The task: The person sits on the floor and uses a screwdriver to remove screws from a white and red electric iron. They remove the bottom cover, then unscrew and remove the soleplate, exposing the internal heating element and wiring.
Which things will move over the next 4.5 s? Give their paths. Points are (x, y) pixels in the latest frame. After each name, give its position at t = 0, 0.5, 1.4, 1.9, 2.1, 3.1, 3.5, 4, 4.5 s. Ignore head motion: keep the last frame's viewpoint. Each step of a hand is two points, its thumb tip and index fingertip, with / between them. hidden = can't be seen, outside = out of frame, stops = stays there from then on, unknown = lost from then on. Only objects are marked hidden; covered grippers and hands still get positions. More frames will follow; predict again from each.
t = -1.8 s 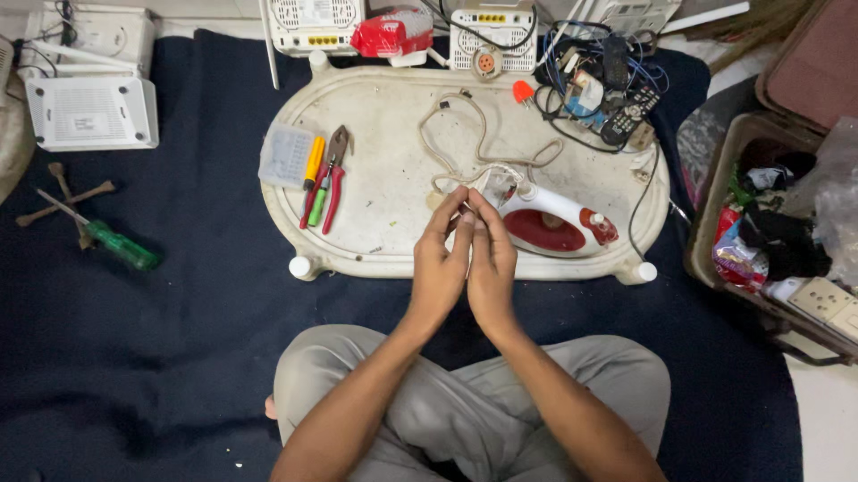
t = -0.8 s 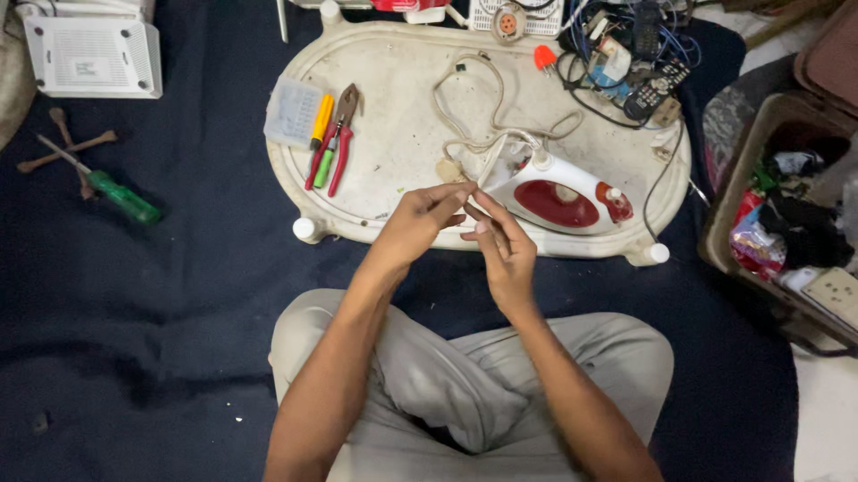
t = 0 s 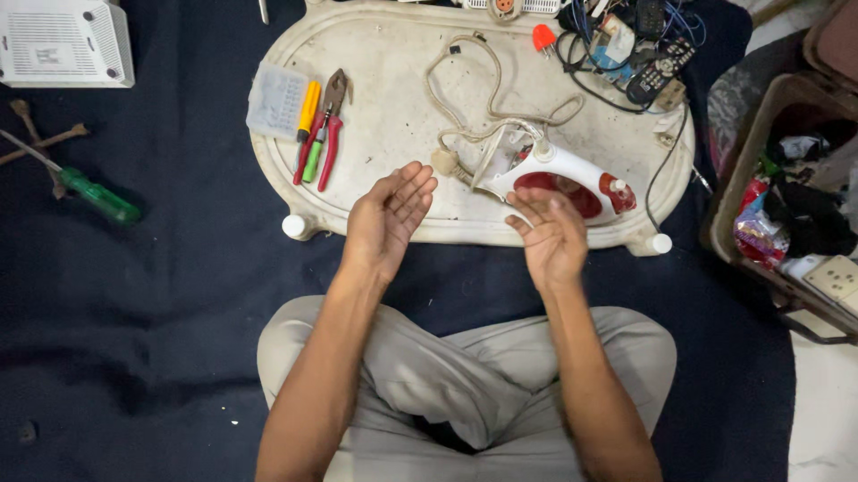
small light-green precision screwdriver: (314, 155) (314, 155) (314, 155) (314, 155) (314, 155) (381, 169) (409, 175) (506, 244) (522, 239)
left hand: (394, 174)/(417, 167) (399, 179)/(420, 175) (376, 168)/(398, 162) (427, 167)/(422, 156) (429, 191)/(419, 179) (319, 147)/(317, 152) (426, 181)/(398, 180) (512, 246)/(500, 222) (517, 255)/(511, 235)
right hand: (558, 204)/(536, 194) (559, 208)/(548, 211) (559, 210)/(551, 207) (506, 208)/(501, 194) (465, 214)/(461, 196) (388, 186)/(386, 160) (445, 178)/(434, 167) (507, 223)/(491, 218) (510, 244)/(506, 227)

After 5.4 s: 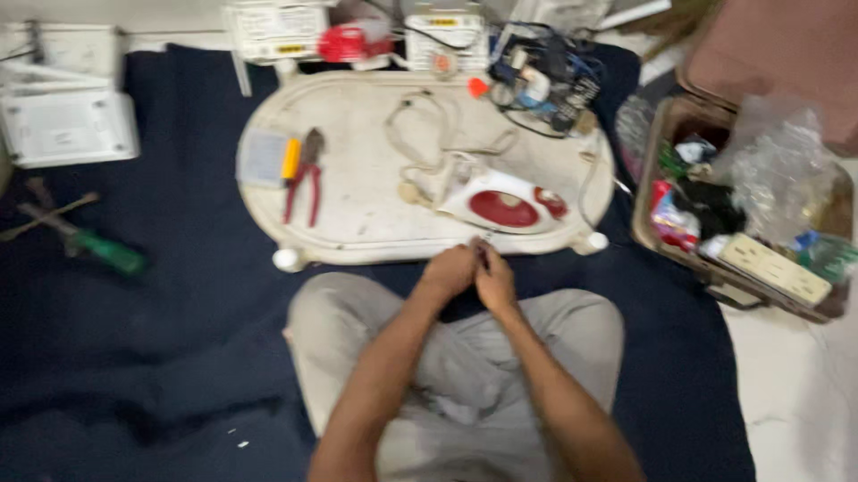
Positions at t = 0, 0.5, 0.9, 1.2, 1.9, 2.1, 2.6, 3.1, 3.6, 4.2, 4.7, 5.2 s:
white and red electric iron: (505, 199) (505, 199) (505, 199) (505, 199) (505, 199) (505, 199) (529, 198) (521, 187) (514, 183) (514, 186) (504, 187) (511, 209)
small light-green precision screwdriver: (481, 250) (476, 238) (478, 235) (480, 232) (470, 200) (473, 200) (466, 188) (461, 172) (462, 181) (460, 188) (460, 195) (461, 203)
white plastic iron cover: (446, 182) (446, 182) (446, 182) (446, 182) (446, 182) (446, 182) (464, 183) (455, 172) (449, 174) (448, 176) (436, 172) (442, 192)
left hand: (483, 253)/(479, 240) (475, 244)/(473, 237) (463, 257)/(461, 247) (469, 250)/(468, 234) (459, 225)/(459, 210) (458, 223)/(461, 211) (464, 215)/(459, 202) (464, 198)/(457, 185) (465, 203)/(458, 189) (461, 208)/(453, 196) (464, 208)/(452, 198) (468, 215)/(463, 205)
right hand: (474, 249)/(479, 234) (471, 242)/(484, 236) (466, 237)/(477, 236) (470, 235)/(481, 235) (496, 202)/(493, 207) (501, 201)/(508, 199) (516, 185)/(509, 192) (512, 178)/(499, 193) (518, 172)/(493, 183) (515, 176)/(488, 192) (512, 182)/(485, 196) (520, 201)/(502, 211)

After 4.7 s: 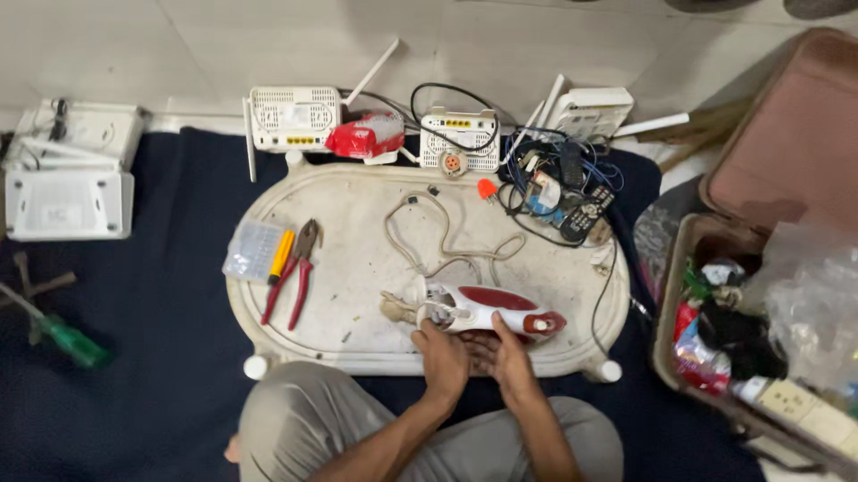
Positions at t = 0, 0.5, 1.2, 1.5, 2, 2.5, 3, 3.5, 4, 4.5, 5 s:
white and red electric iron: (492, 312) (499, 337) (512, 311) (501, 304) (489, 303) (475, 289) (451, 273) (452, 279) (451, 269) stops
small light-green precision screwdriver: (448, 346) (453, 351) (441, 337) (436, 331) (427, 321) (407, 319) (385, 327) (344, 325) (431, 313) (462, 307) (470, 303)
white plastic iron cover: (421, 300) (424, 323) (443, 299) (427, 288) (414, 291) (402, 288) (384, 288) (384, 295) (383, 286) (383, 286) (382, 278)
left hand: (452, 338)/(439, 325) (456, 353)/(450, 338) (461, 344)/(465, 324) (452, 340)/(445, 330) (435, 332)/(430, 329) (423, 326)/(422, 333) (379, 339)/(373, 339) (329, 330)/(328, 333) (437, 325)/(435, 303) (435, 314)/(431, 308) (415, 295)/(410, 272)
right hand: (500, 316)/(473, 326) (510, 336)/(492, 337) (513, 328)/(493, 327) (511, 322)/(488, 324) (502, 319)/(480, 324) (478, 297)/(464, 303) (462, 286)/(441, 294) (457, 288)/(440, 304) (451, 305)/(434, 306) (474, 288)/(457, 300) (444, 297)/(450, 281)

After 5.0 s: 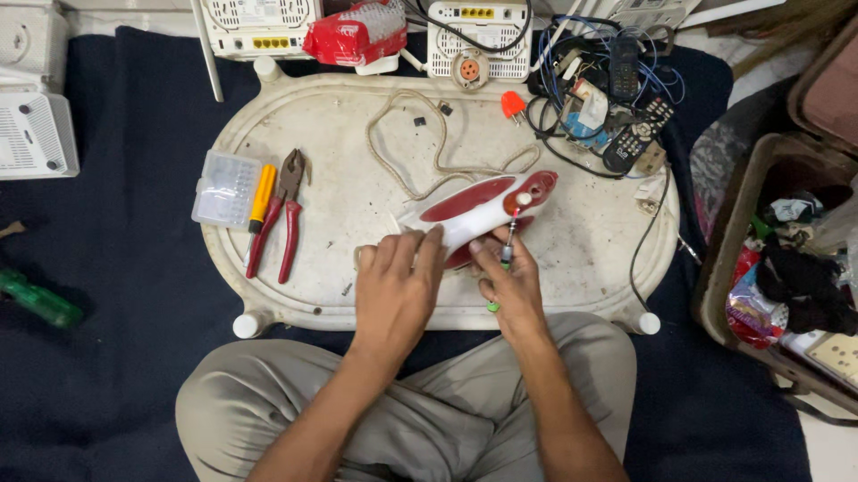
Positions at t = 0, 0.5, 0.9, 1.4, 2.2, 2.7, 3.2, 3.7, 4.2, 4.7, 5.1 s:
white and red electric iron: (480, 214) (482, 221) (483, 211) (484, 192) (469, 206) (468, 209) (477, 207) (494, 219) (485, 215) (498, 220) (495, 220)
small light-green precision screwdriver: (505, 256) (500, 261) (489, 264) (504, 260) (472, 277) (500, 263) (522, 257) (565, 243) (509, 248) (519, 259) (529, 251)
white plastic iron cover: (399, 228) (397, 234) (395, 240) (392, 246) hidden hidden (380, 238) (396, 230) (399, 225) (399, 226) (404, 221)
left hand: (443, 253)/(438, 223) (432, 267)/(420, 244) (455, 265)/(440, 221) (470, 267)/(459, 235) (468, 228)/(438, 179) (467, 228)/(429, 196) (483, 235)/(452, 190) (471, 264)/(464, 216) (459, 274)/(442, 228) (452, 277)/(413, 216) (413, 229)/(395, 197)
right hand: (474, 248)/(481, 226) (463, 253)/(474, 231) (456, 267)/(460, 238) (483, 254)/(488, 240) (430, 299)/(452, 250) (474, 259)/(474, 260) (498, 248)/(517, 235) (542, 222)/(557, 214) (475, 238)/(482, 222) (502, 224)/(501, 219) (499, 225)/(507, 226)

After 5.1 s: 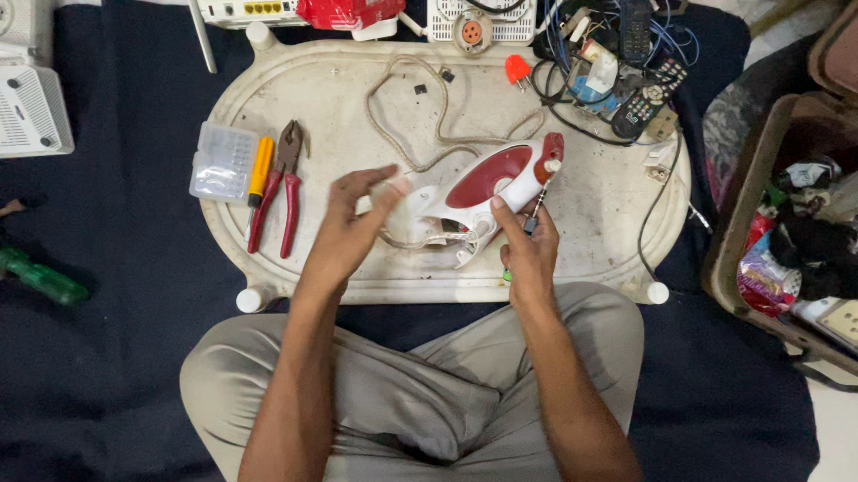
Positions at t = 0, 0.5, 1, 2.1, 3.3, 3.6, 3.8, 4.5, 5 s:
white and red electric iron: (495, 195) (478, 195) (505, 187) stops
small light-green precision screwdriver: (530, 228) (526, 235) (509, 234) (539, 230) (467, 261) (468, 251) (469, 259) (465, 273) (535, 236)
white plastic iron cover: (399, 198) (399, 212) (366, 216) (459, 203) (482, 171) (469, 163) (468, 161) (475, 167) (479, 192)
left hand: (409, 207)/(390, 174) (380, 194)/(374, 174) (327, 180)/(315, 171) (428, 208)/(437, 191) (429, 207)/(441, 185) (433, 215)/(444, 190) (426, 213)/(437, 190) (418, 211)/(426, 194) (419, 210)/(418, 178)
right hand: (498, 202)/(506, 203) (488, 215)/(504, 211) (487, 215)/(484, 209) (518, 223)/(522, 213) (479, 251)/(442, 233) (462, 256)/(460, 240) (479, 246)/(450, 254) (469, 265)/(445, 270) (494, 233)/(525, 205)

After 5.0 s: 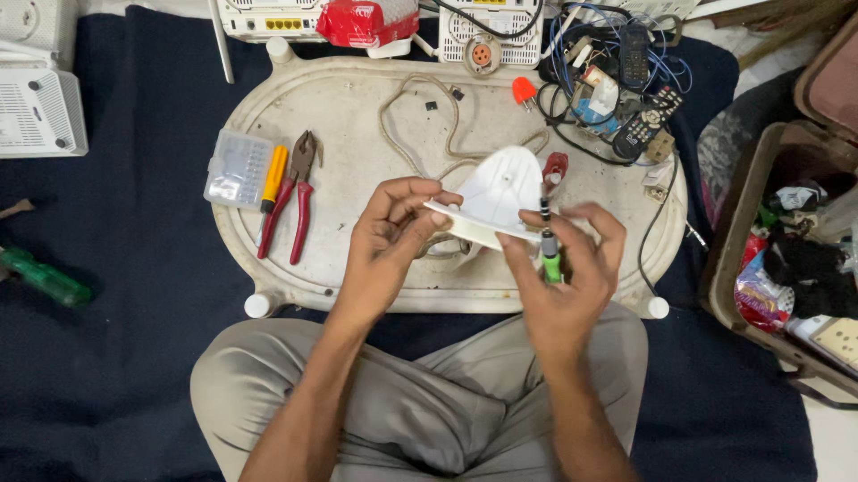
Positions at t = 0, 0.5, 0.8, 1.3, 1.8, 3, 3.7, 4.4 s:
small light-green precision screwdriver: (548, 245) (527, 243) (522, 232) (526, 247) (526, 253) (537, 246) (532, 244) (538, 240)
white plastic iron cover: (495, 202) (498, 229) (480, 246) (488, 249) (488, 247) (499, 237) stops
left hand: (436, 219)/(436, 188) (447, 227)/(456, 207) (461, 229)/(460, 199) (481, 236)/(471, 215) (484, 242)/(471, 217) (489, 239)/(476, 217) (491, 234)/(481, 214) (494, 238)/(490, 214)
right hand: (508, 242)/(539, 215) (477, 258)/(499, 214) (485, 238)/(480, 213) (488, 249)/(493, 216) (486, 255)/(495, 224) (492, 255)/(501, 223) (490, 250)/(498, 218) (496, 249)/(506, 219)

